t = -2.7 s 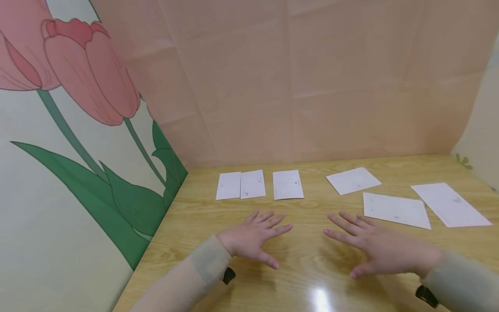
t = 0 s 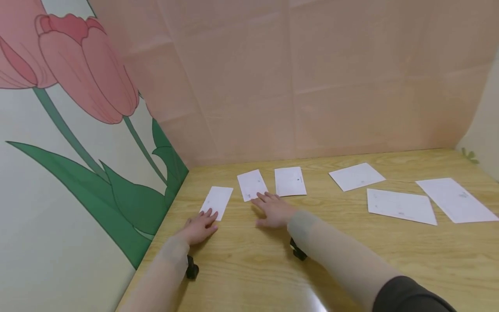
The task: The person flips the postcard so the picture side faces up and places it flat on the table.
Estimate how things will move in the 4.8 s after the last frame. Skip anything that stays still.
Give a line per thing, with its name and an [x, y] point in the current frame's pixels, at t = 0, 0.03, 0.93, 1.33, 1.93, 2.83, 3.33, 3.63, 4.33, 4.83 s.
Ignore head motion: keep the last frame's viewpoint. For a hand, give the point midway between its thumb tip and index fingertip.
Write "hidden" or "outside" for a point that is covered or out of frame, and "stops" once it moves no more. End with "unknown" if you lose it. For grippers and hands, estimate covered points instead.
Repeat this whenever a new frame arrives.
postcard with dark blue front and white lettering: hidden hidden [243, 233] [269, 237] [296, 237] [311, 240] [314, 239] stops
right hand: [262, 212] [262, 213] [272, 236] [290, 234] [318, 239] [335, 244] [339, 244] [339, 244] [339, 235] [339, 235]

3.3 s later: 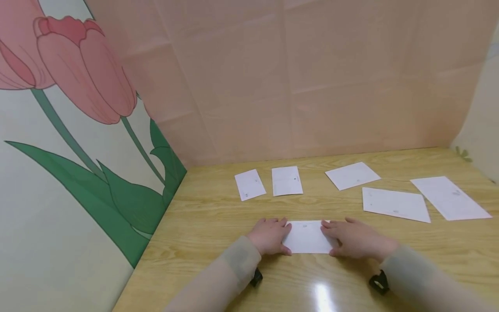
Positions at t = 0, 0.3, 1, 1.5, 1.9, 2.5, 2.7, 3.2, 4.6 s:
left hand: [302, 240] [302, 240] [302, 240] [299, 243] [298, 237] [298, 233] [299, 234] [299, 233] [295, 230]
right hand: [334, 242] [334, 242] [334, 233] [334, 233] [334, 233] [334, 233] [334, 233] [334, 233] [340, 232]

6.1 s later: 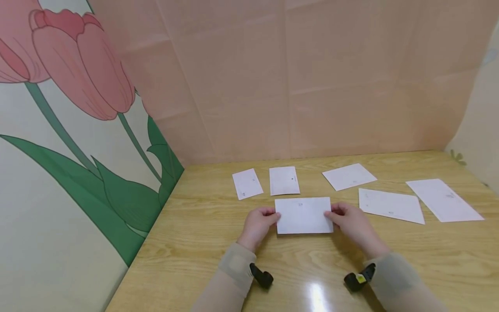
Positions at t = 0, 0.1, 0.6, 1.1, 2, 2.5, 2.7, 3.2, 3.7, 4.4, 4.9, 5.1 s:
postcard with dark blue front and white lettering: [303, 216] [303, 214] [302, 209] [301, 205] [300, 206] [300, 208] [300, 210] [301, 218] [301, 221] [300, 224] [291, 228] [285, 229]
left hand: [290, 214] [289, 213] [287, 210] [286, 207] [285, 204] [288, 208] [289, 210] [290, 218] [290, 222] [297, 227] stops
right hand: [334, 213] [334, 212] [334, 209] [334, 207] [335, 203] [332, 206] [330, 208] [329, 218] [329, 222] [326, 228] [315, 247] [309, 256]

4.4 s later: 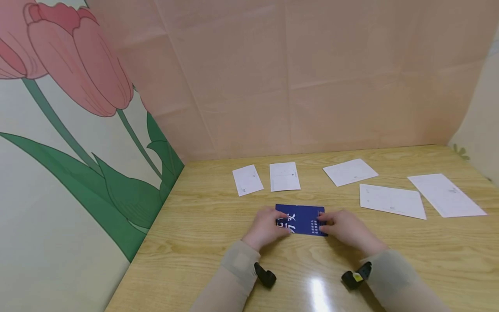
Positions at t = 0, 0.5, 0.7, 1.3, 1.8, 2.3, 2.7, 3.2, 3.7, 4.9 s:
postcard with dark blue front and white lettering: [301, 220] [292, 225] [287, 226] [279, 230] [269, 234] [242, 233] [222, 225] [205, 216] [199, 211] [198, 204]
postcard with blue-bordered white front: [392, 201] [392, 201] [392, 201] [392, 201] [392, 201] [392, 201] [392, 201] [392, 201] [392, 202] [341, 225]
left hand: [298, 224] [294, 221] [297, 221] [296, 232] [283, 238] [257, 236] [236, 227] [219, 218] [211, 212] [211, 205]
right hand: [327, 224] [316, 243] [310, 252] [306, 265] [309, 261] [316, 249] [320, 227] [347, 206] [371, 212] [337, 252]

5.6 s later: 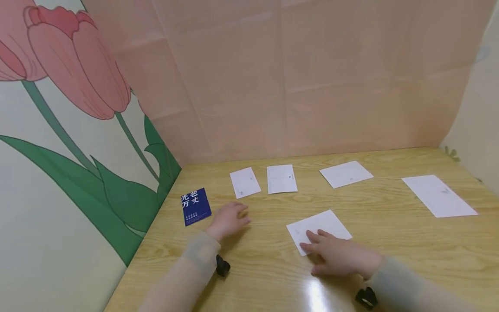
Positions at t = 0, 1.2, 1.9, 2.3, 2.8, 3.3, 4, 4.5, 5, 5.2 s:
postcard with blue-bordered white front: [320, 232] [315, 234] [307, 230] [308, 227] [308, 228] [308, 231] [307, 234] stops
left hand: [258, 213] [309, 242] [300, 237] [298, 233] [298, 229] stops
right hand: [315, 260] [322, 259] [334, 237] [332, 227] [330, 228] [331, 229] [330, 231] [331, 233] [331, 230] [331, 228]

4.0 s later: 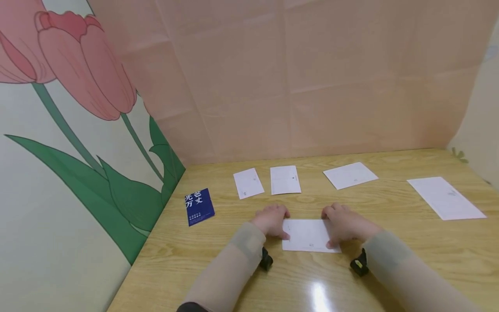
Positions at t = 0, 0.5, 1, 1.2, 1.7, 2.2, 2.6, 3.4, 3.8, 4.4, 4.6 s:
postcard with blue-bordered white front: [310, 235] [310, 236] [310, 236] [310, 236] [310, 235] [309, 231] [308, 227] [306, 214] [307, 212] stops
left hand: [299, 228] [299, 231] [298, 230] [298, 230] [297, 229] [296, 224] [296, 218] [293, 212] stops
right hand: [333, 233] [334, 234] [334, 232] [334, 230] [334, 230] [335, 223] [334, 217] [336, 201] [339, 201] [336, 207] [336, 207]

